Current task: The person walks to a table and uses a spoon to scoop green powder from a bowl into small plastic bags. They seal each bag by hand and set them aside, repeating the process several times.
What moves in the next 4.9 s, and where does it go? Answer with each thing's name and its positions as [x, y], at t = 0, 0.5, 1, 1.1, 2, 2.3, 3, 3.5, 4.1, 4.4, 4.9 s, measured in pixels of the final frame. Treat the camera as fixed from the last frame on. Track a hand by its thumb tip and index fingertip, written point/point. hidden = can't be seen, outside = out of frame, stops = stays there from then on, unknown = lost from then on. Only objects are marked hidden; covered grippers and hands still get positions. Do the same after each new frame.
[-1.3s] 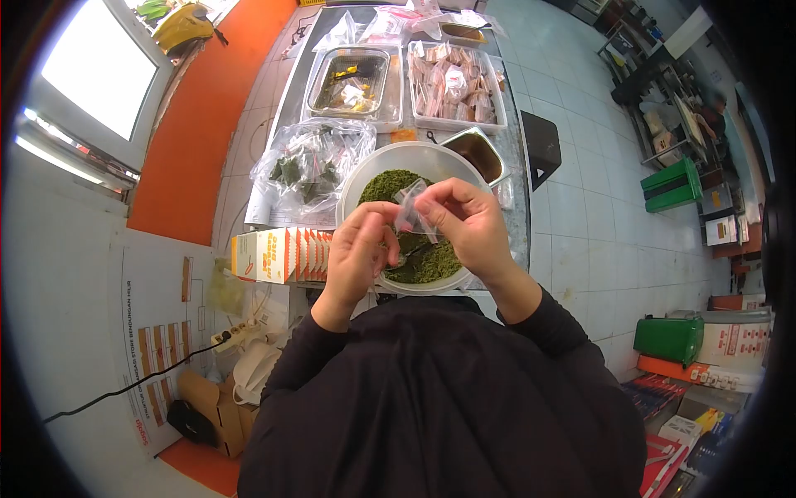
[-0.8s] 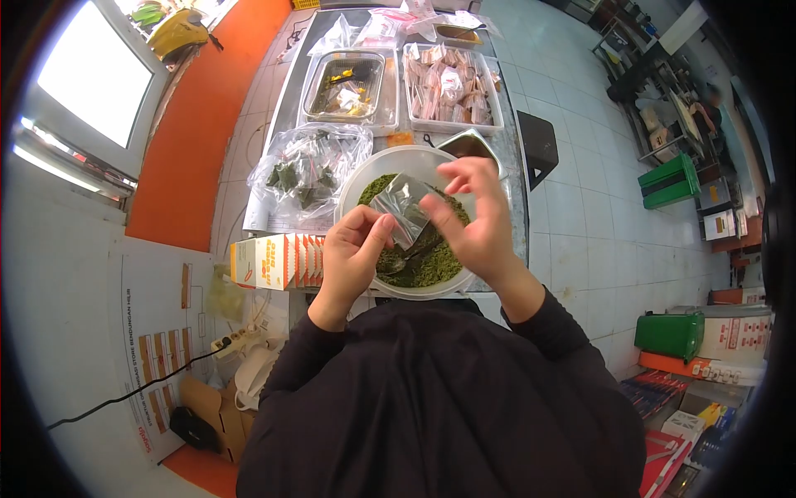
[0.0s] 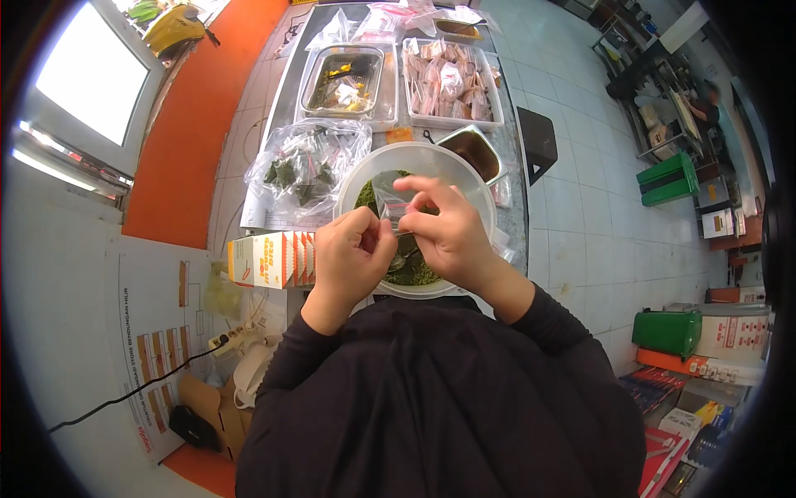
small clear zip bag: [393, 199] [395, 232] [357, 222] [357, 223] [388, 236] [401, 231] [410, 234] [371, 226] [402, 250] [390, 249] [312, 186]
metal spoon: [403, 259] [402, 261] [401, 262] [403, 263] [434, 220] [421, 207] hidden hidden hidden hidden [419, 251]
left hand: [389, 225]/[371, 242] [398, 247]/[394, 204] [375, 242]/[343, 203] [375, 244]/[343, 203] [398, 262]/[383, 201] [416, 254]/[398, 191] [401, 217]/[399, 190] [376, 224]/[373, 207] [396, 233]/[395, 234] [383, 238]/[385, 236] [303, 166]/[305, 165]
right hand: [413, 224]/[407, 218] [400, 241]/[399, 217] [418, 254]/[419, 253] [417, 250]/[418, 251] [463, 217]/[449, 212] [473, 206]/[453, 189] [435, 216]/[429, 205] [418, 235]/[415, 233] [423, 238]/[427, 232] [408, 243]/[413, 239] [425, 281]/[438, 272]

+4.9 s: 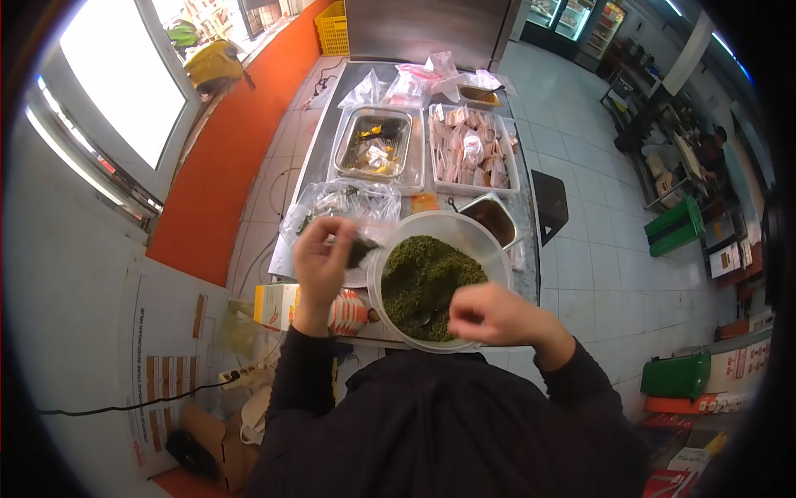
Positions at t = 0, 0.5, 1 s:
left hand: [351, 229]/[352, 228] [352, 219]/[342, 204] [374, 241]/[368, 221]
right hand: [453, 336]/[463, 329] outside outside

